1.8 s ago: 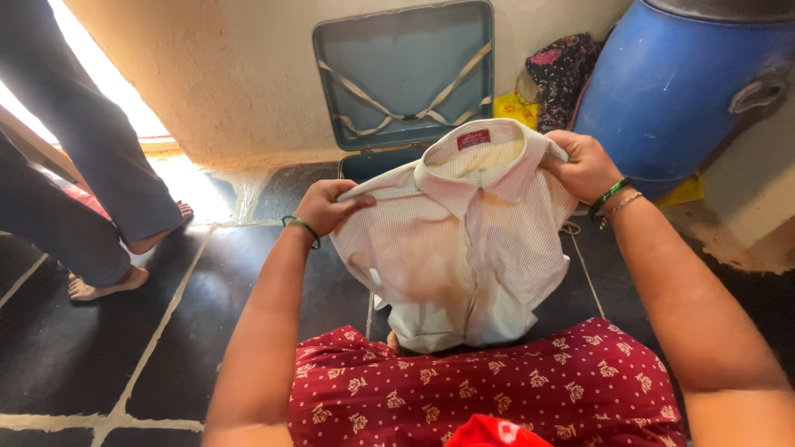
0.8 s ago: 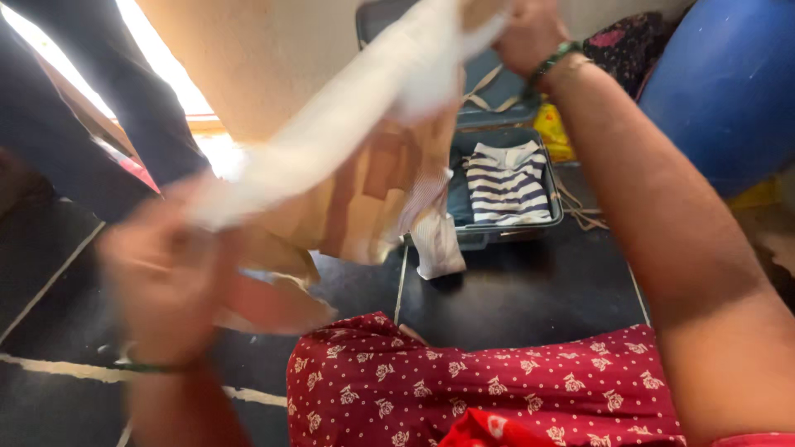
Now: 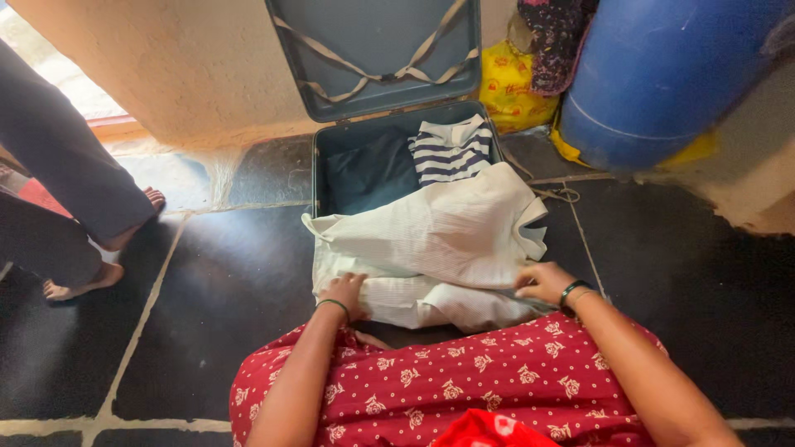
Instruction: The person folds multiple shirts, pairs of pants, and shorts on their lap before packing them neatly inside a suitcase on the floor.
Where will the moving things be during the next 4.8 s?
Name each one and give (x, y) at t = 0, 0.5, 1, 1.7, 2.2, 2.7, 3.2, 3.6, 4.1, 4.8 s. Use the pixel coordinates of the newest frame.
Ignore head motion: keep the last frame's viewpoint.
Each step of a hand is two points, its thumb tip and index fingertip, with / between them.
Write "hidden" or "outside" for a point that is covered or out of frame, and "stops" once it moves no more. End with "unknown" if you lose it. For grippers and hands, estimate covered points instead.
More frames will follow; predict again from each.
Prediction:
white pinstriped collared shirt: (429, 251) (421, 246) (418, 242) (438, 242) (446, 227) (441, 260) (447, 271) (443, 273) (454, 292) (451, 261)
left hand: (367, 318)/(365, 277) (342, 321)/(339, 284) (358, 320)/(362, 299) (359, 313)/(359, 304) (334, 288)/(334, 283) (334, 338)/(345, 298) (340, 347)/(352, 325) (341, 287)/(335, 262) (323, 302)/(322, 297) (343, 251)/(334, 249)
right hand: (517, 296)/(515, 285) (491, 289)/(482, 287) (584, 235)/(576, 232) (566, 283)/(549, 277) (639, 244)/(623, 226) (588, 276)/(558, 253) (557, 322)/(552, 321) (531, 243)/(530, 212) (562, 245)/(568, 240) (576, 145)/(581, 140)

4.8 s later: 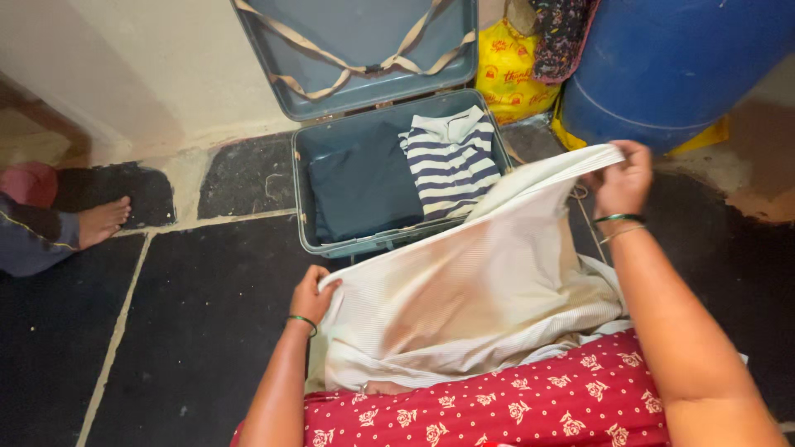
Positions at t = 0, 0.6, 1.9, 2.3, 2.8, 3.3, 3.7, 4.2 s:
white pinstriped collared shirt: (466, 292) (452, 306) (456, 295) (457, 292) (456, 317) (451, 309) stops
left hand: (338, 281)/(327, 279) (319, 292)/(318, 285) (308, 306)/(317, 297) (366, 340)/(370, 313) (331, 295)/(312, 277) (312, 289)/(309, 292) (365, 312)/(362, 294) (312, 324)/(323, 306)
right hand: (608, 152)/(615, 146) (518, 217)/(538, 193) (602, 255)/(607, 244) (511, 268)/(495, 248) (526, 246)/(541, 251) (533, 226)/(544, 224) (488, 257)/(490, 243) (513, 321)/(503, 290)

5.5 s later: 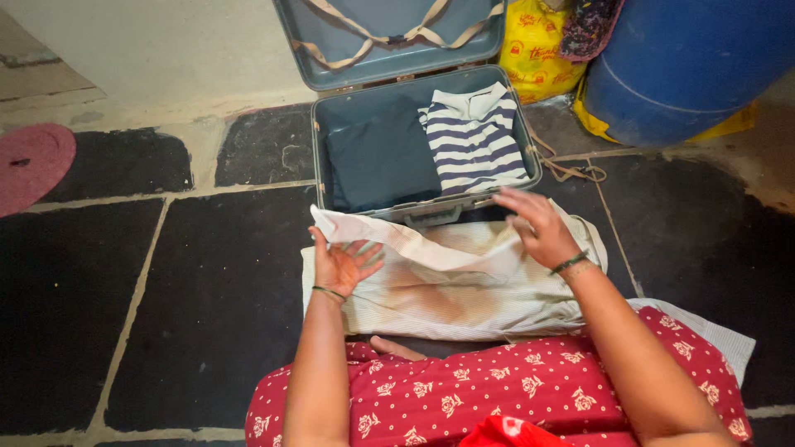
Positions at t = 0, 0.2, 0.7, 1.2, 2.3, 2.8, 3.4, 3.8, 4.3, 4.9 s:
left hand: (313, 229)/(358, 230) (298, 238)/(344, 231) (324, 248)/(322, 249) (355, 284)/(356, 261) (363, 296)/(368, 288) (344, 340)/(343, 326) (318, 326)/(321, 317) (316, 266)/(314, 262) (327, 301)/(326, 298) (321, 276)/(313, 273)
right hand: (508, 222)/(495, 197) (504, 286)/(497, 236) (535, 266)/(531, 257) (534, 270)/(534, 258) (571, 264)/(567, 255) (670, 294)/(681, 282) (774, 258)/(759, 253) (638, 152)/(645, 116) (650, 140)/(657, 96) (573, 149)/(584, 127)

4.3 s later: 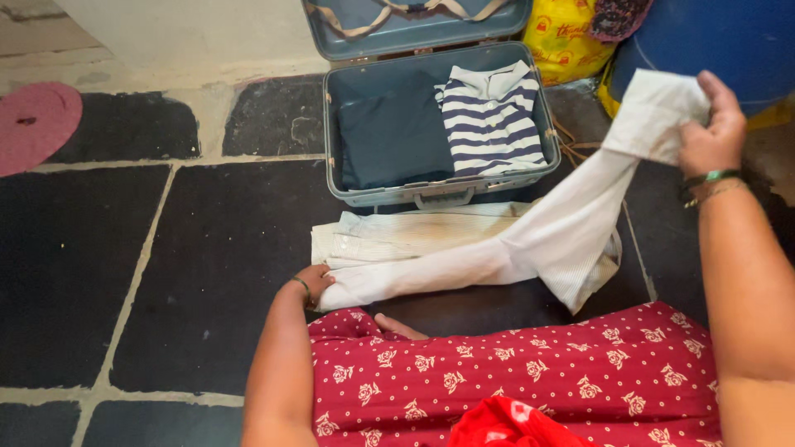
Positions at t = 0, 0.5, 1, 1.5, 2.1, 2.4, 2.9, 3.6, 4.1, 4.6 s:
white pinstriped collared shirt: (478, 255) (471, 249) (464, 248) (467, 249) (468, 250) (467, 250) (467, 250) (501, 251) (512, 250) (520, 249)
left hand: (334, 278)/(333, 276) (329, 253)/(321, 249) (345, 249)/(341, 252) (363, 257)/(357, 221) (342, 273)/(367, 250) (346, 285)/(363, 256) (351, 252)/(325, 258) (395, 255)/(390, 227) (470, 342)/(485, 309) (438, 294)/(445, 283)
right hand: (684, 125)/(697, 77) (601, 131)/(614, 109) (458, 282)/(453, 272) (522, 283)/(528, 246) (563, 256)/(553, 231) (484, 279)/(485, 236) (454, 277)/(461, 236) (428, 251)/(417, 230) (457, 248)/(454, 247) (534, 239)/(544, 224)

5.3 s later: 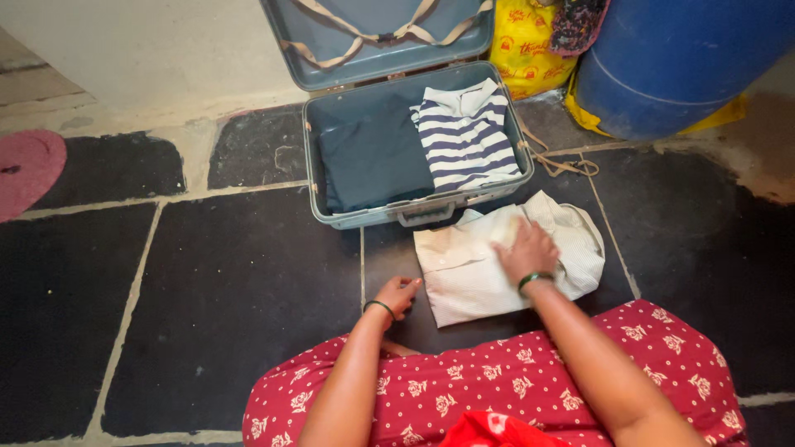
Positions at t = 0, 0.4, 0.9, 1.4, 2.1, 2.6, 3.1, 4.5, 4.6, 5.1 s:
white pinstriped collared shirt: (507, 261) (508, 260) (505, 258) (497, 260) (506, 260) (478, 265) (501, 252) (456, 284) (448, 294) (447, 293)
left hand: (420, 281)/(414, 285) (421, 277)/(416, 284) (400, 258)/(407, 270) (353, 259)/(375, 271) (455, 285)/(449, 254) (407, 283)/(402, 274) (438, 277)/(414, 246) (392, 247)/(414, 264) (370, 248)/(384, 268) (422, 285)/(411, 280)
right hand: (488, 249)/(516, 224) (505, 241)/(525, 221) (491, 235)/(506, 231) (396, 246)/(396, 233) (460, 289)/(461, 256) (451, 286)/(450, 267) (513, 234)/(508, 228) (520, 245)/(521, 240) (536, 236)/(539, 232) (493, 282)/(501, 281)

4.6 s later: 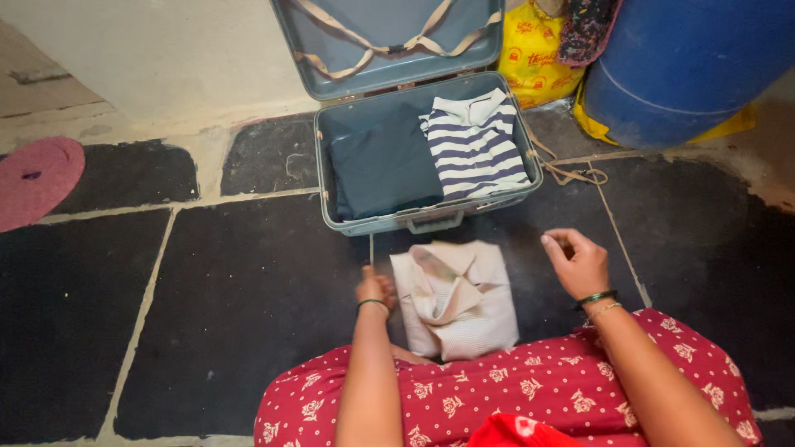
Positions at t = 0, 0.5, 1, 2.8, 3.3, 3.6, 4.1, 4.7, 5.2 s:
white pinstriped collared shirt: (456, 300) (455, 299) (449, 299) (375, 153) (375, 153) (375, 153) (375, 153) hidden hidden
blue-grey suitcase lid: (391, 32) (391, 32) (391, 32) (391, 32) (391, 32) outside outside (419, 128) (424, 140)
left hand: (379, 254)/(393, 274) (431, 291)/(419, 286) (411, 300)/(411, 301) unknown
right hand: (544, 243)/(547, 240) (501, 288)/(509, 288) (481, 282)/(482, 287) (418, 50)/(419, 29) outside outside outside (449, 187)/(447, 181) (458, 217)/(449, 203)

